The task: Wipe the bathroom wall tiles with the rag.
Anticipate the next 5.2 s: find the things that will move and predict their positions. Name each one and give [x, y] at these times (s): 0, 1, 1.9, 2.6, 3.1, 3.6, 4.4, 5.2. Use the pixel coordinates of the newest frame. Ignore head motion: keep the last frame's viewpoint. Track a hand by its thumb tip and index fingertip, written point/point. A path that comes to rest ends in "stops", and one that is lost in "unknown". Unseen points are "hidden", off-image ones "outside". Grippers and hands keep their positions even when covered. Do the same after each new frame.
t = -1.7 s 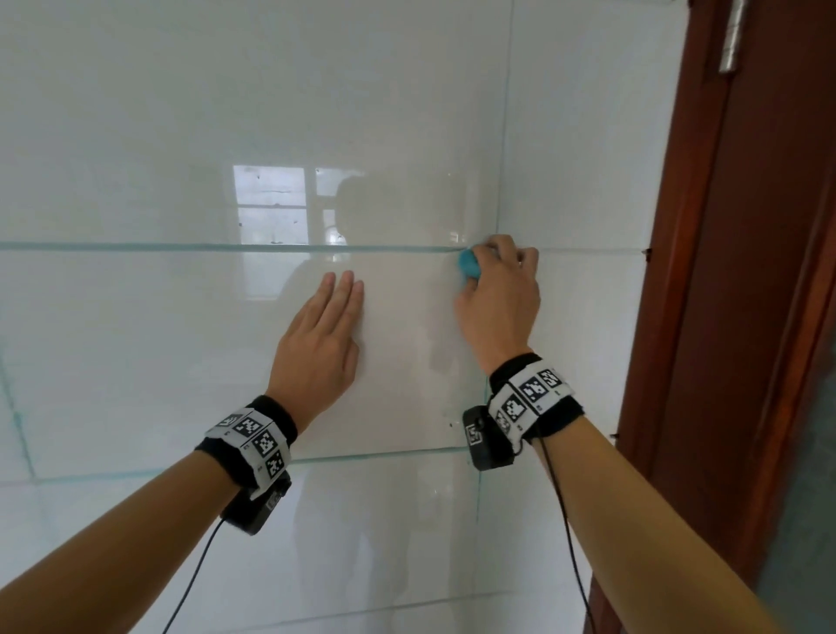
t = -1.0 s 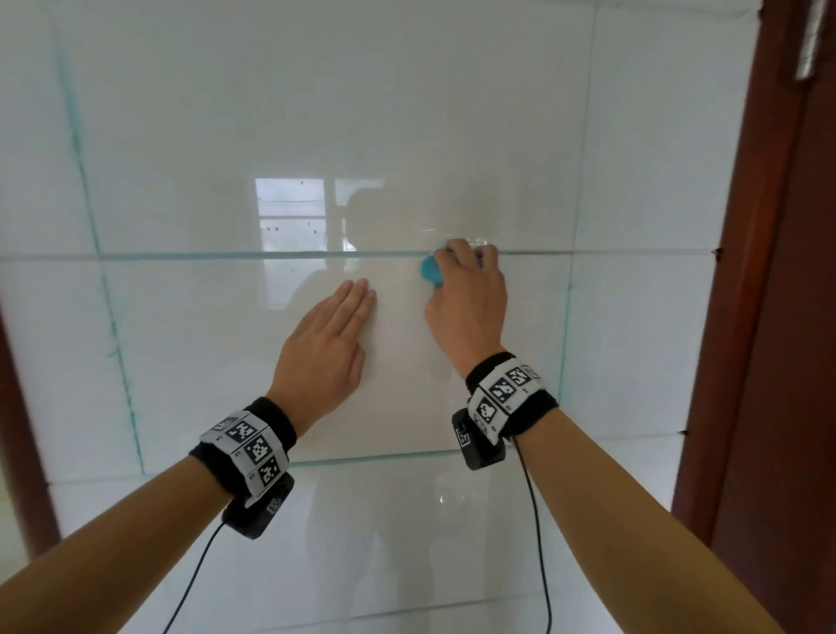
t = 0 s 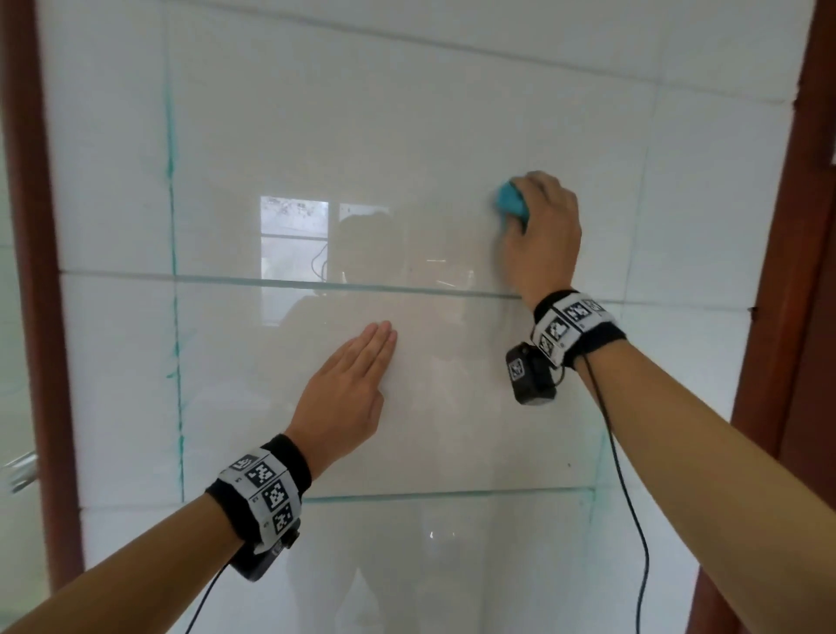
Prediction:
blue rag: [515, 203] [417, 250] [345, 208] [239, 222] outside [174, 181] [157, 112] [173, 139]
left hand: [368, 385]/[386, 336] [360, 395]/[387, 341] [300, 392]/[328, 338] [108, 289]/[122, 211] [87, 257]/[112, 196] [83, 258]/[114, 197] [80, 256]/[116, 201] [93, 256]/[110, 194]
right hand: [519, 225]/[511, 189] [439, 253]/[409, 238] [361, 226]/[333, 205] [256, 224]/[227, 219] [186, 12]/outside [206, 199]/[167, 185] [194, 139]/[167, 122] [202, 166]/[180, 155]

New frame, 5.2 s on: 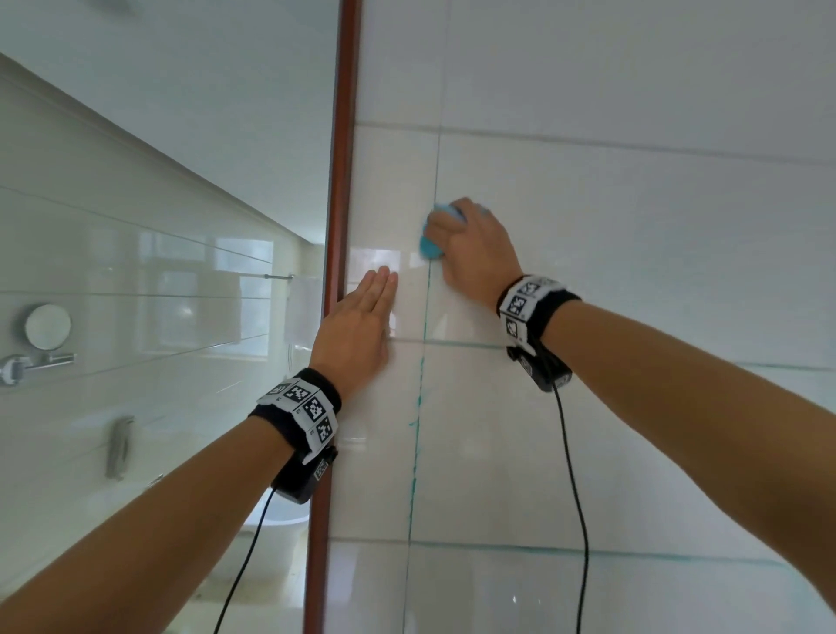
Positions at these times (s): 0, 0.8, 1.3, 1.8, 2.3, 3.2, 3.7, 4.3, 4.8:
blue rag: [436, 234] [430, 270] [414, 191] [416, 279] [409, 310] [411, 358] [412, 380] [426, 347] [430, 368]
left hand: [372, 326]/[387, 277] [369, 326]/[386, 277] [368, 326]/[384, 281] [373, 340]/[372, 294] [370, 334]/[372, 293] [356, 334]/[370, 297] [358, 338]/[370, 303] [356, 344]/[370, 304] [367, 397]/[377, 345]
right hand: [456, 254]/[438, 246] [445, 285]/[428, 278] [433, 206]/[413, 193] [432, 283]/[412, 280] [425, 323]/[402, 312] [430, 369]/[404, 363] [430, 392]/[405, 391] [441, 365]/[416, 352] [446, 375]/[423, 372]

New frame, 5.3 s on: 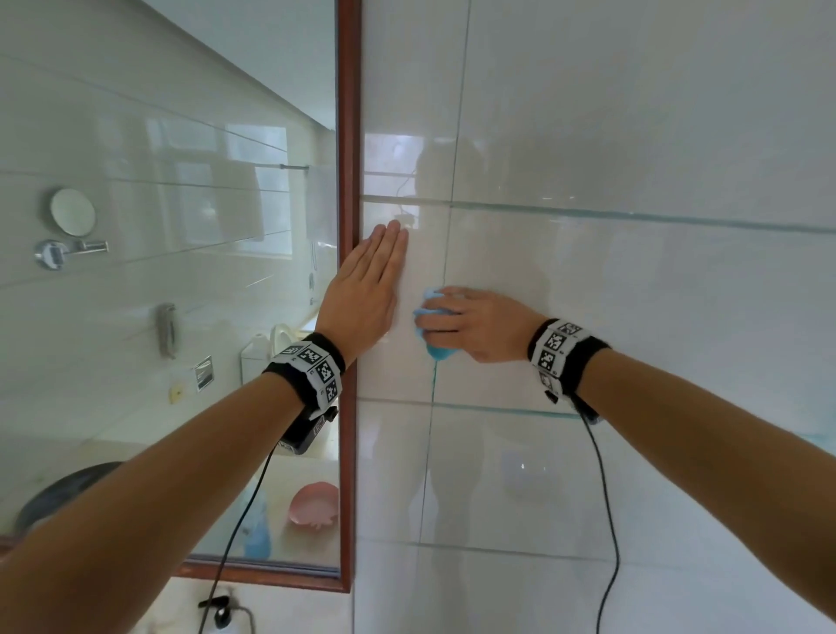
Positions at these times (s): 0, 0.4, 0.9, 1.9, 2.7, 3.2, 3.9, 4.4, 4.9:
blue rag: [438, 325] [436, 309] [443, 313] [421, 394] [428, 372] [416, 432] [479, 437] [541, 443] [463, 200]
left hand: [386, 284]/[396, 232] [389, 285]/[396, 233] [388, 284]/[394, 235] [383, 290]/[395, 242] [383, 292]/[395, 246] [390, 296]/[398, 246] [415, 327]/[424, 275] [408, 373]/[412, 315] [381, 361]/[405, 314]
right hand: [455, 324]/[433, 327] [452, 322]/[428, 316] [459, 325]/[435, 316] [441, 402]/[415, 396] [445, 385]/[421, 371] [431, 440]/[409, 435] [495, 448]/[473, 437] [555, 453]/[533, 440] [477, 219]/[459, 196]

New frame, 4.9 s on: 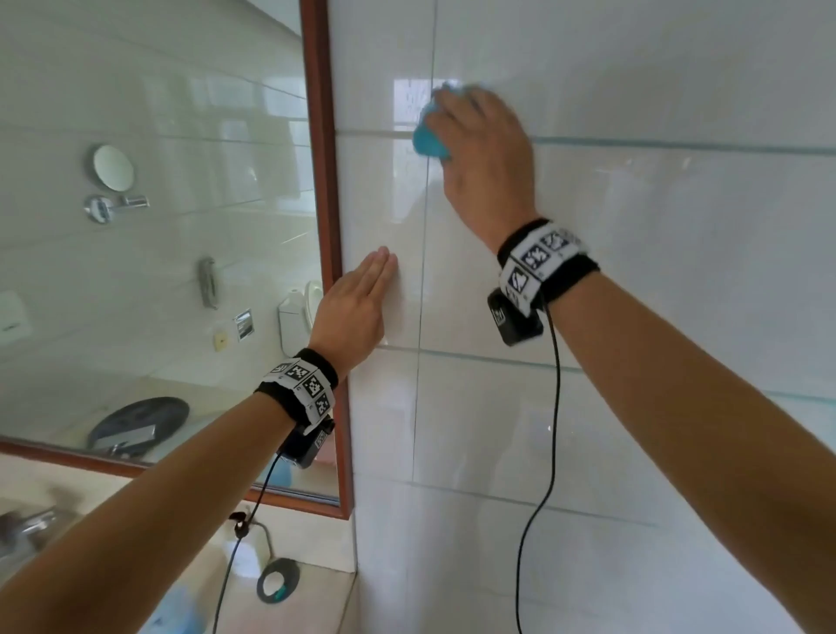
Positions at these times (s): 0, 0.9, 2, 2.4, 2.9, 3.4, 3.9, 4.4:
blue rag: [435, 128] [437, 114] [442, 144] [509, 150] [609, 157] [733, 162] outside outside
left hand: [362, 304]/[386, 257] [355, 266]/[367, 220] [364, 208]/[374, 155] [389, 216]/[389, 158] [496, 245]/[526, 200] [640, 254]/[669, 213] [817, 246]/[832, 209] outside
right hand: [451, 149]/[432, 124] [451, 135]/[434, 113] [462, 164]/[448, 152] [530, 163]/[519, 149] [629, 180]/[615, 156] [749, 191]/[737, 161] outside outside

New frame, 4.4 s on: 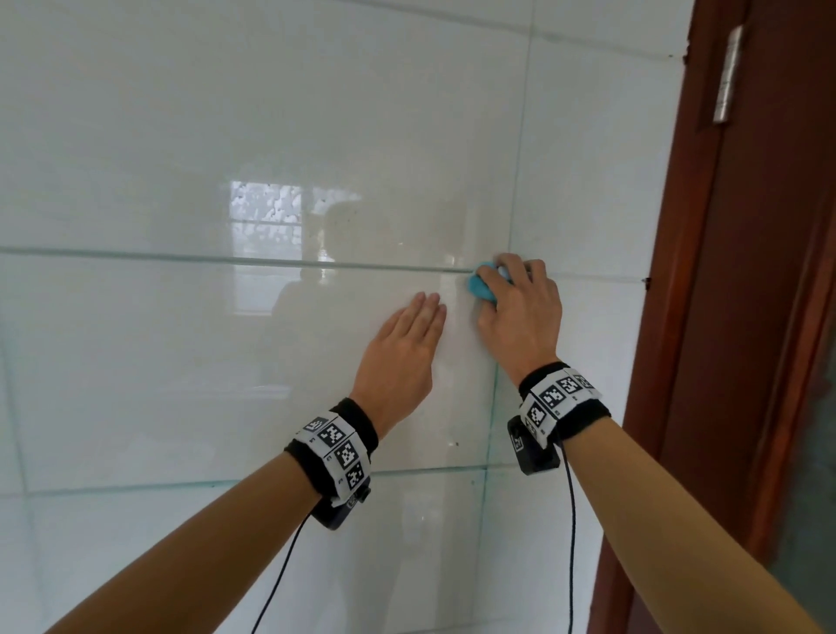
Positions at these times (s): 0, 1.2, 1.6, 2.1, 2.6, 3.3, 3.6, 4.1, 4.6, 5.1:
blue rag: [486, 282] [521, 301] [507, 388] [526, 291] [480, 421] [463, 406] [453, 498] [503, 410] [503, 471] [479, 491]
left hand: [418, 350]/[434, 314] [425, 353]/[437, 311] [427, 356]/[438, 310] [423, 359]/[440, 312] [423, 361]/[439, 314] [419, 366]/[440, 321] [419, 370]/[441, 324] [413, 382]/[437, 339] [417, 396]/[438, 351] [414, 410]/[436, 363]
right hand: [494, 303]/[484, 278] [521, 316]/[516, 292] [512, 406]/[501, 380] [532, 307]/[521, 278] [485, 438]/[472, 412] [471, 427]/[457, 399] [468, 511]/[444, 491] [506, 428]/[497, 400] [511, 487]/[498, 456] [486, 516]/[467, 480]

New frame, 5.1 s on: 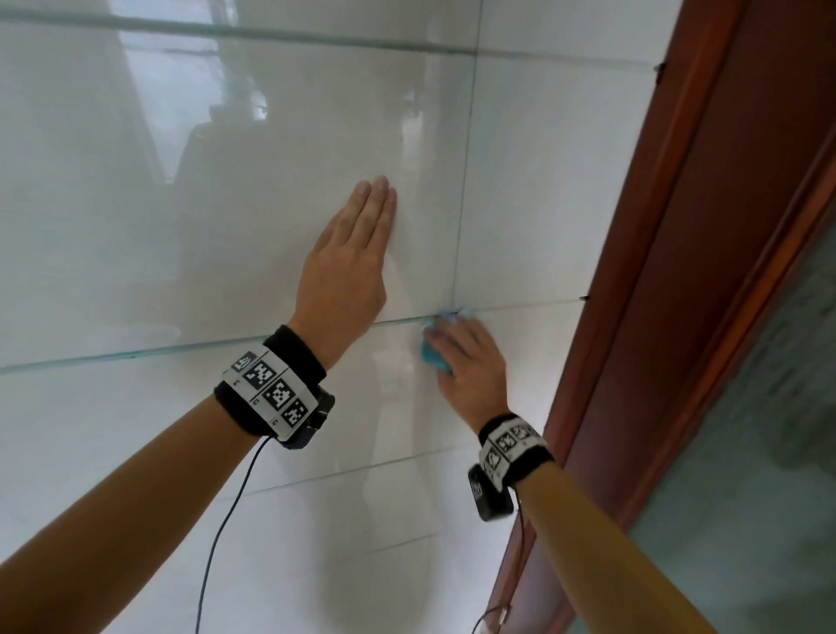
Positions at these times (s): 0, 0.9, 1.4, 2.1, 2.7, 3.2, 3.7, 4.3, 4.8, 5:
blue rag: [443, 341] [441, 405] [438, 351] [460, 344] [455, 338] [440, 341] [420, 344] [409, 344] [420, 346] [330, 356]
left hand: [361, 255]/[385, 196] [339, 413]/[369, 365] [340, 407]/[366, 364] [346, 402]/[369, 362] [360, 388]/[383, 354] [339, 388]/[366, 352] [307, 396]/[336, 357] [277, 397]/[307, 362] [264, 398]/[296, 365] [238, 403]/[270, 367]
right hand: [451, 364]/[431, 332] [436, 393]/[449, 389] [426, 356]/[439, 338] [458, 352]/[464, 328] [457, 351]/[454, 320] [438, 353]/[435, 322] [418, 356]/[416, 324] [404, 357]/[409, 325] [415, 360]/[422, 331] [326, 369]/[328, 336]

